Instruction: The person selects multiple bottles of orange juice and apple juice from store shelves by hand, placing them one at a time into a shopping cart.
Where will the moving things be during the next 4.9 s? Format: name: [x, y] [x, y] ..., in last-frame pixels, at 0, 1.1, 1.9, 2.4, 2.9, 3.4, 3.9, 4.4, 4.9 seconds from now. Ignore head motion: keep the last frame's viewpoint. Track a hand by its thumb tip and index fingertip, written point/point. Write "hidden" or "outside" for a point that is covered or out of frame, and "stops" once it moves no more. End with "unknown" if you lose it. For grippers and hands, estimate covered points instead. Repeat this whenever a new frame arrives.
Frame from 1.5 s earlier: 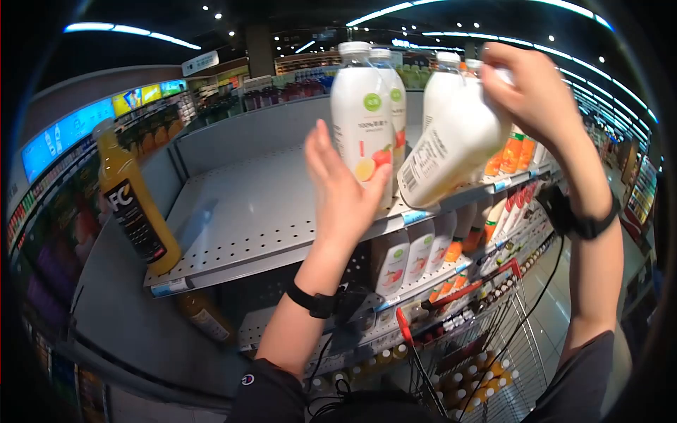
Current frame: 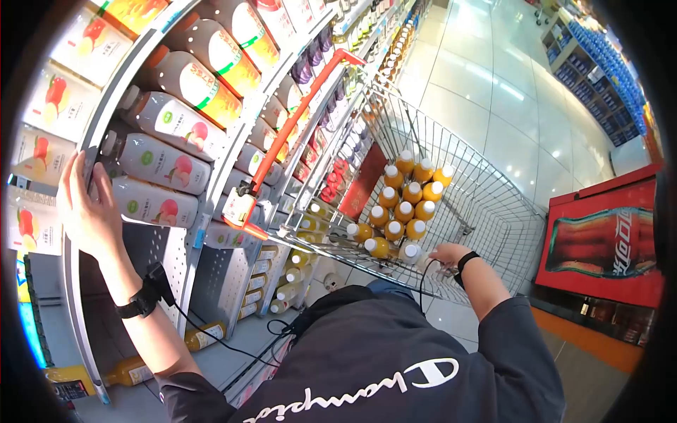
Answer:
white apple juice bottle: [416, 256] hidden [430, 265] stops
white apple juice bottle: hidden [37, 132] hidden [476, 246] [438, 247] hidden hidden hidden [436, 244]
white apple juice bottle: [55, 100] [55, 100] [55, 100] [55, 100] [55, 100] [55, 100] [55, 100] hidden [492, 230]
left hand: [92, 163]/[81, 151] [92, 184]/[69, 173] [90, 178]/[70, 167] [89, 158]/[79, 152] [90, 169]/[77, 156] [94, 169]/[76, 159] [92, 180]/[67, 173] [102, 186]/[70, 170] [90, 160]/[76, 151]

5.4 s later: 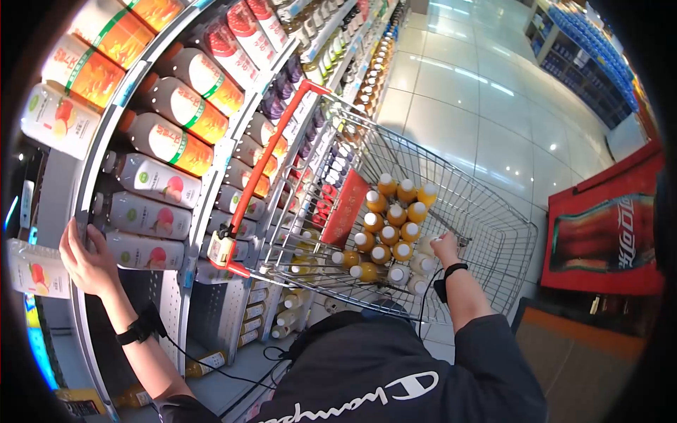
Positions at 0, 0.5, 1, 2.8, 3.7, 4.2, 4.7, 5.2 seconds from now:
pale juice bottle with white cap: hidden hidden hidden hidden hidden hidden [130, 357] [281, 320]
left hand: [84, 224]/[72, 216] [86, 229]/[72, 221] [81, 246]/[66, 236] [117, 275]/[106, 260] [108, 277]/[105, 272] [107, 262]/[101, 258] [138, 355]/[123, 358] [298, 329]/[275, 290]
right hand: [434, 241]/[442, 236] [453, 135]/[452, 109] unknown

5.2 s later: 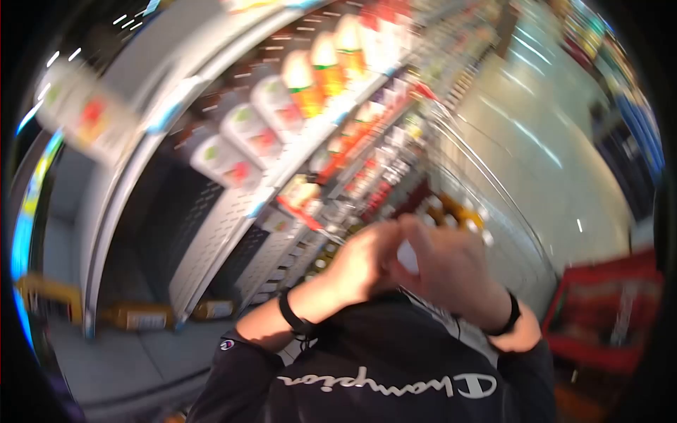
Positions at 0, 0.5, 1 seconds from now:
pale juice bottle with white cap: [407, 257] [511, 267] [493, 257]
left hand: [407, 274]/[410, 228] [353, 248]/[347, 222] [352, 257]/[349, 223]
right hand: [394, 262]/[405, 228] [513, 261]/[520, 260] [501, 249]/[507, 250]

